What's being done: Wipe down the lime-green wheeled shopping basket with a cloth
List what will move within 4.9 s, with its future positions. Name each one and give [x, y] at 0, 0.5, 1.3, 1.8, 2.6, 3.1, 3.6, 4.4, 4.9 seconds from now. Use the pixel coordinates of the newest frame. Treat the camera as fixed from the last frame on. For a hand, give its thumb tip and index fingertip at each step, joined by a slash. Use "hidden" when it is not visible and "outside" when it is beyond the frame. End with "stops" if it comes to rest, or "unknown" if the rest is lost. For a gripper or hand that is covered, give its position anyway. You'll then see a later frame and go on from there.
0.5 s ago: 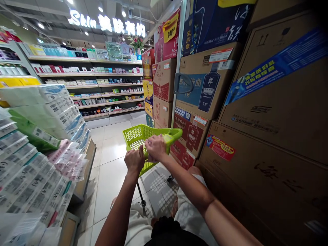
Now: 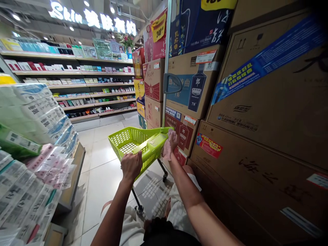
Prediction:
lime-green wheeled shopping basket: [139, 147] [134, 149] [125, 152] [122, 156] [124, 153] [123, 155] [123, 156] [122, 160] [124, 159]
pale pink cloth: [169, 145] [170, 138] [146, 146] [148, 152] [160, 152] [161, 150] [156, 141] [144, 146] [148, 149]
left hand: [140, 152]/[140, 165] [138, 157]/[139, 170] [131, 154]/[134, 147] [133, 153]/[137, 147] [137, 152]/[141, 151] [141, 152]/[144, 151] [133, 155]/[135, 155] [137, 156]/[140, 157] [140, 155]/[142, 158]
right hand: [163, 134]/[163, 132] [166, 128]/[166, 126] [142, 149]/[141, 150] [145, 152]/[146, 157] [165, 142]/[162, 139] [164, 145]/[162, 142] [156, 142]/[156, 145] [147, 136]/[145, 139] [142, 149]/[143, 149]

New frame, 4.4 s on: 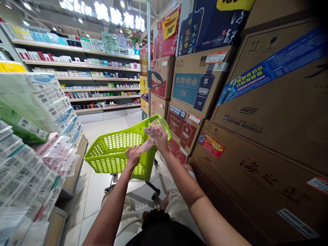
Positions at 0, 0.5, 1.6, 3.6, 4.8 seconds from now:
lime-green wheeled shopping basket: [125, 152] [127, 151] [126, 148] [129, 150] [136, 148]
pale pink cloth: [149, 139] [151, 143] [151, 155] [157, 127] [162, 137]
left hand: [140, 149]/[142, 150] [142, 148]/[144, 151] [143, 147]/[144, 150] [146, 147]/[147, 150] [135, 151]/[133, 157]
right hand: [152, 130]/[150, 133] [145, 142]/[146, 143] [150, 163]/[147, 157] [155, 140]/[157, 138] [161, 130]/[163, 132]

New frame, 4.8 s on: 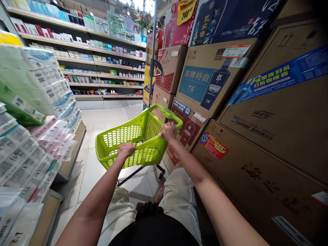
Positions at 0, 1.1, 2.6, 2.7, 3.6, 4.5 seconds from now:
pale pink cloth: [163, 133] [160, 139] [153, 140] [165, 136] hidden [159, 144]
right hand: [164, 125]/[164, 127] [163, 142]/[161, 138] [156, 142]/[154, 136] [164, 139]/[165, 134] unknown

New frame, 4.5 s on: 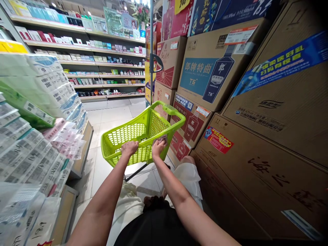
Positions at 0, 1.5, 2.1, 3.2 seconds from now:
pale pink cloth: [161, 141] [148, 143] [135, 152] [135, 155]
left hand: [136, 142]/[134, 148] [127, 145]/[126, 150] [110, 148]/[110, 145] [103, 148]/[115, 148]
right hand: [158, 143]/[159, 141] [152, 142]/[149, 138] [141, 151]/[137, 147] [134, 162]/[130, 158]

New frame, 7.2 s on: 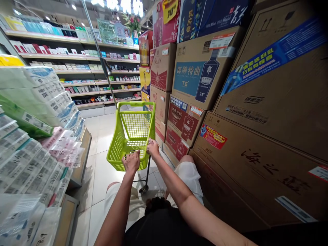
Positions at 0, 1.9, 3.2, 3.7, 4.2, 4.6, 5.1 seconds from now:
lime-green wheeled shopping basket: [133, 137] [128, 136] [127, 134] stops
pale pink cloth: [149, 144] [155, 146] [156, 150] [162, 150] [161, 152] [160, 145] [157, 145]
left hand: [139, 151]/[139, 155] [142, 154]/[142, 157] [135, 161]/[141, 152] [139, 162]/[146, 154] [143, 158]/[142, 160] [148, 157]/[147, 159] [148, 157]/[148, 159]
right hand: [149, 144]/[148, 141] [154, 150]/[152, 147] [154, 151]/[154, 147] [159, 149]/[158, 146] [157, 150]/[157, 145] [157, 152]/[159, 145] [158, 151]/[157, 144]

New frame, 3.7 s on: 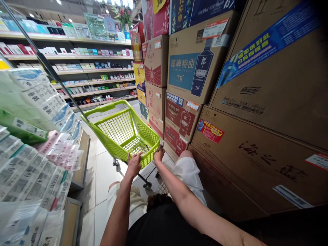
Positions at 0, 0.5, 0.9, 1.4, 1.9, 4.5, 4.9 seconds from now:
lime-green wheeled shopping basket: [125, 135] [124, 134] [126, 134] [126, 134] [126, 133] [119, 139] [107, 146]
pale pink cloth: [160, 148] [160, 150] [158, 143] [155, 143] [152, 146] hidden hidden
left hand: [137, 161]/[144, 153] [141, 157]/[140, 159] [146, 156]/[146, 158] [146, 156]/[147, 158] [146, 155]/[147, 152] [153, 149]/[152, 150] [148, 149]/[150, 148]

